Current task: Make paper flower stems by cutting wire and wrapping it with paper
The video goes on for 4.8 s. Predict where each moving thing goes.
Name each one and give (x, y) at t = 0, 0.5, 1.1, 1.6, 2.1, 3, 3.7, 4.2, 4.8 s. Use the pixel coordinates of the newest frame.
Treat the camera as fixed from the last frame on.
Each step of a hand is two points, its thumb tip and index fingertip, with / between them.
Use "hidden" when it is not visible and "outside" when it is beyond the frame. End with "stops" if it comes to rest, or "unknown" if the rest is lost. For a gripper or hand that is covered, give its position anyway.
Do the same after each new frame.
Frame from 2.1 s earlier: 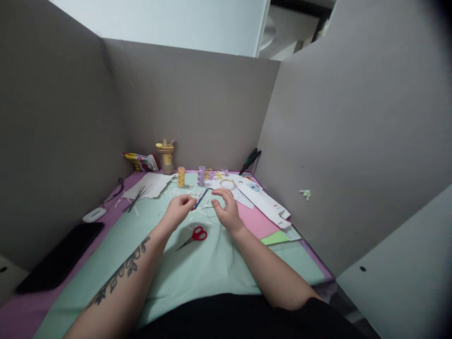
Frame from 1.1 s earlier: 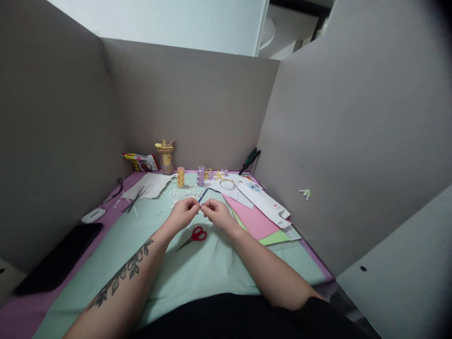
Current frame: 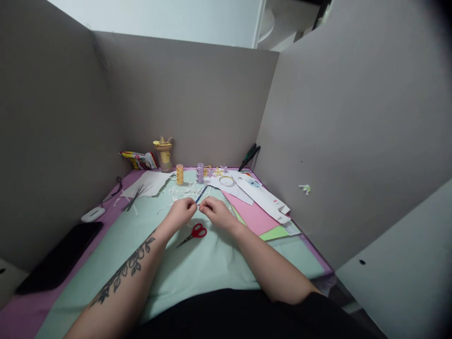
left hand: (196, 206)/(195, 212) (198, 201)/(194, 207) (197, 202)/(195, 209) (198, 205)/(197, 211) (200, 207)/(199, 214) (195, 204)/(196, 210) (198, 200)/(195, 206) (199, 204)/(197, 210) (202, 216)/(203, 222)
right hand: (201, 208)/(202, 212) (205, 205)/(203, 209) (204, 202)/(201, 200) (202, 210)/(203, 211) (204, 209)/(205, 209) (203, 209)/(203, 212) (206, 208)/(205, 209) (201, 209)/(202, 210) (207, 205)/(206, 207)

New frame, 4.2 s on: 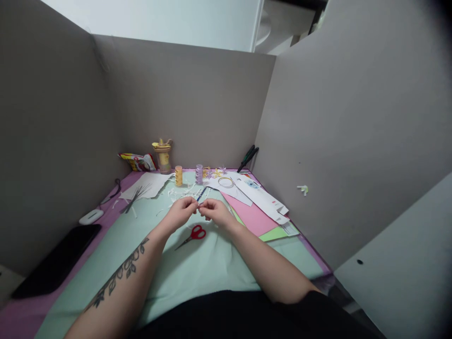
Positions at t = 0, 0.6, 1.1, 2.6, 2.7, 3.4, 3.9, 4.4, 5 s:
left hand: (198, 205)/(196, 211) (202, 217)/(202, 223) (198, 206)/(197, 212) (198, 207)/(197, 214) (199, 208)/(197, 215) (200, 220)/(199, 226) (197, 207)/(196, 213) stops

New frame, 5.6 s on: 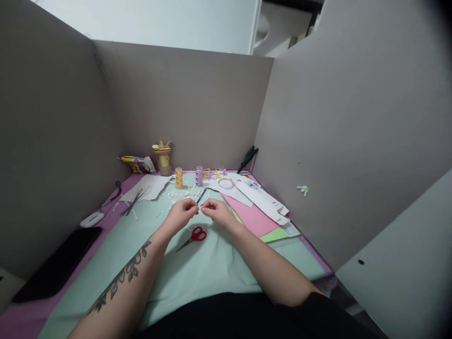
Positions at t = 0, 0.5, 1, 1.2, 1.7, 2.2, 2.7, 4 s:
left hand: (199, 208)/(198, 210) (199, 208)/(197, 212) (199, 224)/(201, 227) (197, 217)/(197, 220) (198, 207)/(195, 209) (198, 207)/(195, 210) (201, 206)/(198, 210) (198, 211)/(198, 215)

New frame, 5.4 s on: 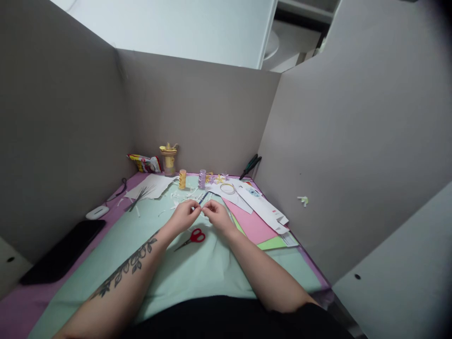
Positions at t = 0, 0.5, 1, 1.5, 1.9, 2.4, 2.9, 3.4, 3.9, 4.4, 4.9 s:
left hand: (200, 208)/(200, 213) (201, 208)/(202, 210) (201, 209)/(202, 211) (198, 207)/(199, 212) (200, 209)/(200, 213) (200, 220)/(201, 224) (196, 214)/(197, 218) (195, 208)/(195, 212) (199, 209)/(196, 214) (199, 223)/(201, 226) (196, 208)/(196, 212)

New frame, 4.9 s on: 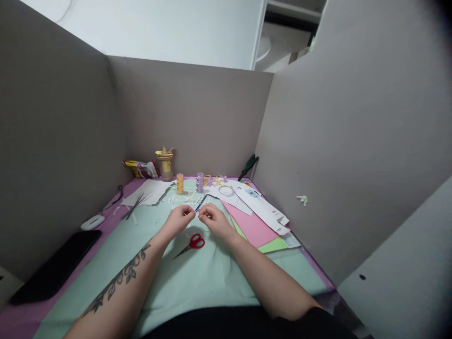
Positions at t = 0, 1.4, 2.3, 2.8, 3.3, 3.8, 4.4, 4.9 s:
left hand: (194, 214)/(194, 217) (197, 211)/(195, 216) (196, 215)/(196, 218) (199, 224)/(198, 228) (194, 228)/(195, 233) (194, 213)/(194, 218) stops

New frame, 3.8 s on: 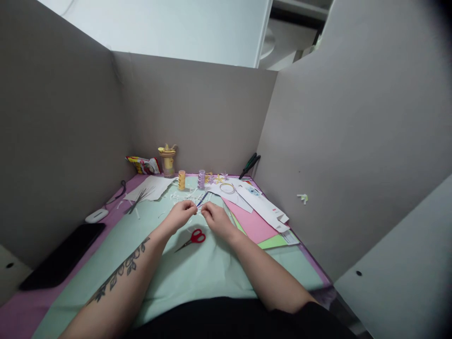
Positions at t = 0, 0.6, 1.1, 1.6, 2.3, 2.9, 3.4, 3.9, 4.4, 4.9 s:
left hand: (196, 209)/(196, 213) (197, 206)/(195, 211) (198, 208)/(197, 213) (200, 212)/(199, 217) (201, 221)/(200, 227) (197, 211)/(196, 216) (199, 208)/(196, 212) (198, 208)/(196, 211) (200, 209)/(198, 213) (200, 210)/(200, 212)
right hand: (204, 212)/(202, 215) (207, 211)/(206, 210) (200, 213)/(201, 215) (204, 213)/(206, 212) (205, 215)/(206, 217) (205, 212)/(204, 215) (206, 210)/(204, 214) (208, 208)/(209, 204) (201, 211)/(203, 211) (203, 212)/(205, 212)

